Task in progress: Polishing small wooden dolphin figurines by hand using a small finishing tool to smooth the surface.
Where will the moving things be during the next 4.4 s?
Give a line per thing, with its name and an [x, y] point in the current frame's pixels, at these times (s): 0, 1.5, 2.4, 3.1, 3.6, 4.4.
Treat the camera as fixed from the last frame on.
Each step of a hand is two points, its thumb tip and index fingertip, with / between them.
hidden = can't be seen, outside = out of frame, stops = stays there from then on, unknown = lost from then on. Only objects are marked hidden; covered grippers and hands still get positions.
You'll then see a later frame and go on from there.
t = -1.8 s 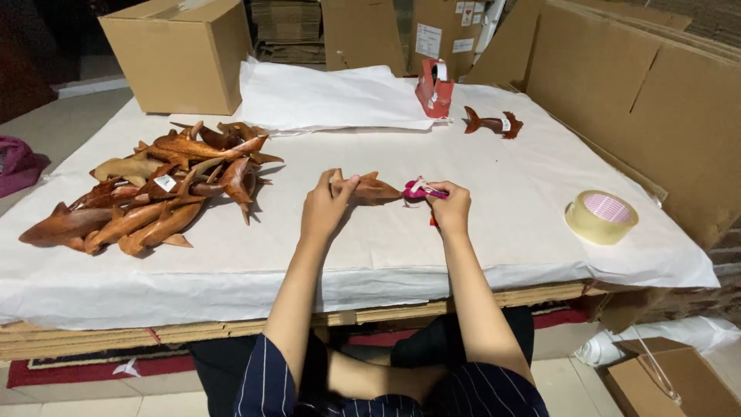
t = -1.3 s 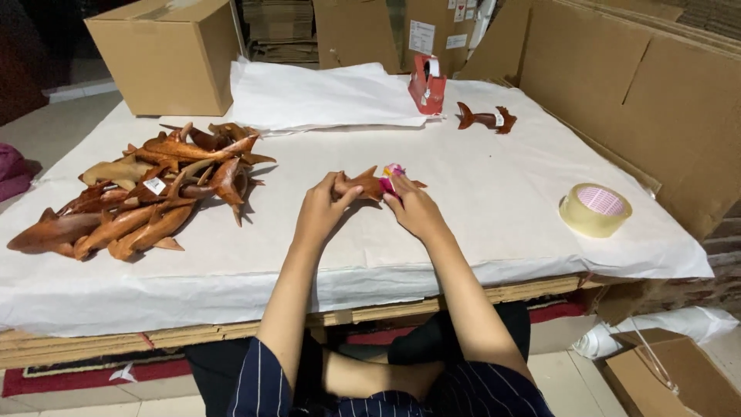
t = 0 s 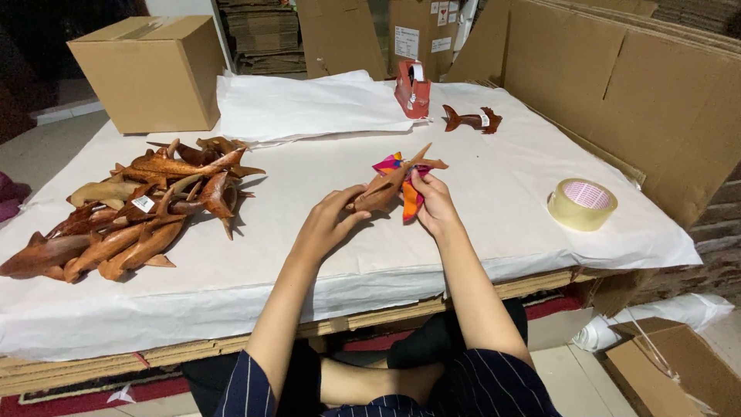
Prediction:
light brown wooden hammerhead shark figurine: [386, 188] [374, 189] [364, 190] [362, 190] [361, 191] [334, 182]
pink and orange polishing cloth: [405, 183] [385, 176] [412, 180] [436, 179] [392, 188] [391, 194]
left hand: [370, 214]/[366, 187] [366, 215]/[374, 201] [333, 208]/[342, 173] [337, 201]/[330, 181] [339, 196]/[329, 178] [326, 175]/[309, 166]
right hand: [410, 167]/[404, 169] [396, 193]/[375, 176] [410, 187]/[412, 176] [438, 175]/[436, 174] [398, 192]/[387, 175] [378, 189]/[378, 190]

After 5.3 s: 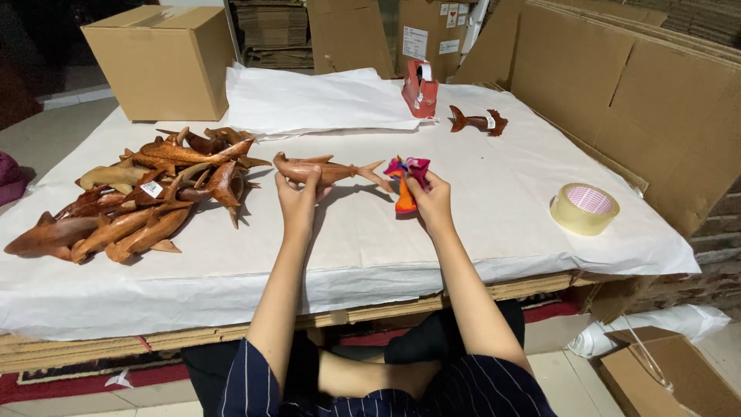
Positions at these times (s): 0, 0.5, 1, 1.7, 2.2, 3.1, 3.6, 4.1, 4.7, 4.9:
light brown wooden hammerhead shark figurine: [325, 173] [339, 174] [321, 171] [343, 177] [358, 188] [348, 174] [351, 176] [352, 182] [354, 178] [341, 180]
pink and orange polishing cloth: [409, 181] [398, 195] [423, 179] [418, 187] [401, 206] [411, 190] [414, 179] [395, 173] [411, 181] [417, 178]
left hand: [317, 164]/[295, 163] [336, 171]/[331, 174] [315, 162]/[310, 168] [344, 176]/[329, 168] [354, 196]/[341, 167] [345, 183]/[322, 168] [347, 180]/[327, 171] [356, 196]/[337, 172] [352, 188]/[336, 169] [333, 176]/[318, 172]
right hand: [406, 179]/[404, 171] [390, 190]/[387, 176] [428, 183]/[421, 180] [416, 181]/[414, 181] [400, 191]/[387, 204] [409, 175]/[405, 179] [415, 176]/[415, 175] [405, 183]/[397, 171] [418, 179]/[414, 170] [426, 174]/[427, 162]

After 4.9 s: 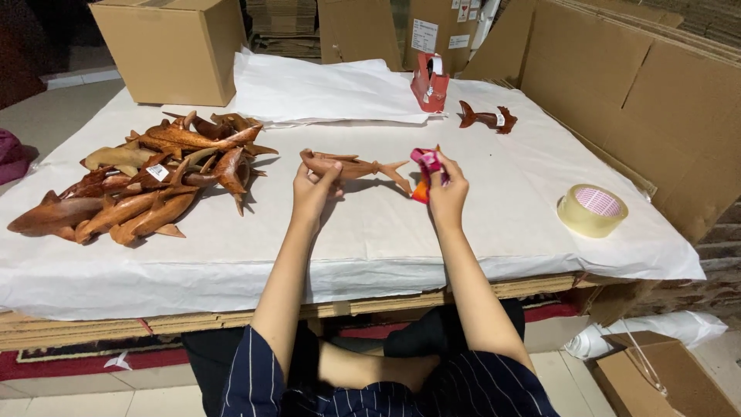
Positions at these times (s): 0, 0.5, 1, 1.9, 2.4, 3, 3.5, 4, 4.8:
light brown wooden hammerhead shark figurine: [348, 168] [342, 174] [346, 169] [351, 171] [350, 163] [352, 168] [332, 159] [340, 169] [363, 173]
pink and orange polishing cloth: [425, 169] [389, 186] [389, 189] [394, 185] [401, 192] [410, 191] [416, 188] [408, 200] [392, 180]
left hand: [341, 164]/[325, 159] [326, 157]/[318, 161] [330, 153]/[324, 154] [332, 148]/[324, 156] [334, 150]/[321, 138] [336, 146]/[331, 151] [305, 145]/[303, 143] [315, 148]/[320, 151] [365, 178]/[356, 159]
right hand: [433, 166]/[435, 154] [398, 190]/[388, 176] [393, 192]/[385, 170] [398, 180]/[394, 175] [404, 181]/[397, 188] [405, 195]/[406, 181] [415, 184]/[416, 175] [401, 194]/[400, 182] [395, 191]/[386, 174]

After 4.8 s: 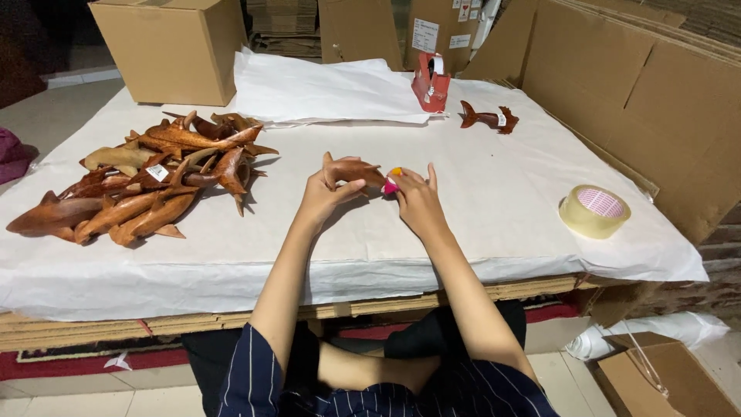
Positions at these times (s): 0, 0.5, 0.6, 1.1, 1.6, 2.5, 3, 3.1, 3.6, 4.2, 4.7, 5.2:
light brown wooden hammerhead shark figurine: [364, 175] [369, 182] [368, 181] [363, 173] [355, 166] [353, 161] [344, 164] [342, 162] [347, 167] [350, 164] [355, 168] [349, 162]
pink and orange polishing cloth: [393, 182] [385, 180] [388, 184] [408, 176] [377, 166] [371, 157] [334, 165] [323, 167] [331, 167] [338, 169] [368, 159] [334, 167]
left hand: [366, 180]/[357, 161] [376, 198]/[370, 173] [370, 194]/[365, 171] [366, 185]/[355, 186] [347, 182]/[352, 162] [360, 177]/[350, 150] [342, 175]/[337, 156] [347, 178]/[341, 159] [355, 173]/[351, 160] [347, 170]/[347, 162] [353, 181]/[344, 138] [341, 175]/[322, 135]
right hand: [396, 192]/[387, 175] [393, 190]/[383, 167] [393, 193]/[383, 172] [410, 176]/[407, 158] [381, 171]/[370, 161] [381, 166]/[366, 145] [344, 181]/[324, 161] [334, 185]/[314, 177] [342, 177]/[319, 161] [349, 177]/[333, 172] [376, 162]/[367, 161] [344, 177]/[327, 169]

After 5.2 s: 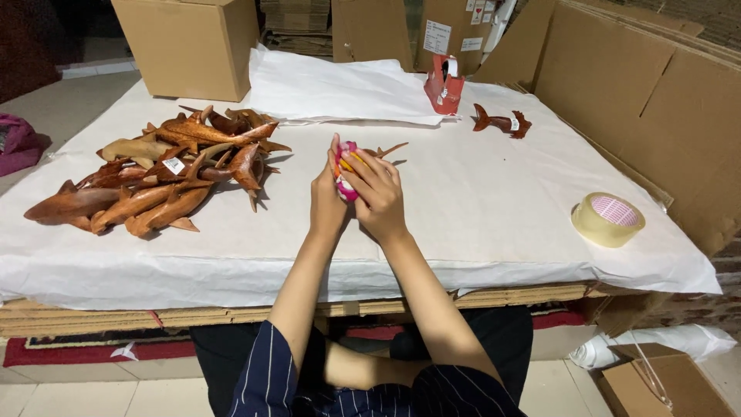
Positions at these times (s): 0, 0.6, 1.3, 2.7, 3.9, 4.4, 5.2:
light brown wooden hammerhead shark figurine: [360, 164] [334, 159] [338, 161] [345, 175] [361, 164] [362, 144] [386, 168]
pink and orange polishing cloth: [345, 169] [376, 173] [399, 178] [357, 199] [402, 174] [404, 178] [410, 185]
left hand: [351, 177]/[334, 136] [335, 151]/[319, 144] [330, 156]/[324, 143] [337, 166]/[340, 160] [353, 163]/[355, 151] [360, 161]/[352, 129] [382, 193]/[405, 169]
right hand: [354, 180]/[339, 171] [392, 172]/[385, 148] [405, 177]/[403, 161] [356, 191]/[343, 174] [410, 167]/[411, 156] [407, 172]/[413, 160] [424, 165]/[419, 161]

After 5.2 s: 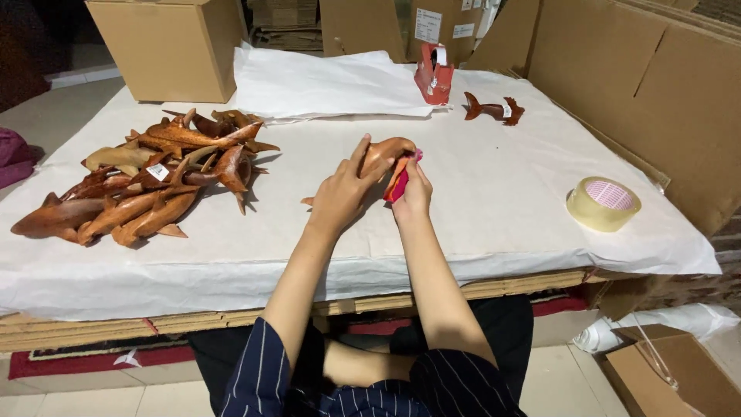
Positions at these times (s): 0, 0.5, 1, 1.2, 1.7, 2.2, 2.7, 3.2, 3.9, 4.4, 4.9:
light brown wooden hammerhead shark figurine: [373, 162] [373, 162] [376, 162] [376, 161] [374, 160] [357, 150] [348, 147] [354, 149] [363, 155] stops
pink and orange polishing cloth: [401, 178] [398, 180] [400, 183] [400, 181] [403, 179] [412, 173] [386, 163] [425, 168] [409, 154] [403, 154] [388, 161]
left hand: [370, 188]/[393, 162] [373, 191]/[388, 164] [372, 179]/[371, 144] [370, 179]/[378, 149] [371, 181]/[377, 151] [357, 168]/[348, 140] [353, 163]/[340, 141] [357, 166]/[347, 143] [366, 171]/[355, 148] stops
right hand: [414, 157]/[409, 154] [403, 154]/[404, 152] [406, 151]/[410, 150] [401, 149]/[409, 149] [403, 147]/[422, 142] [420, 157]/[425, 158] [392, 162]/[380, 147] [432, 150]/[433, 146] [405, 141]/[418, 140] [399, 158]/[403, 147] [389, 167]/[386, 155]

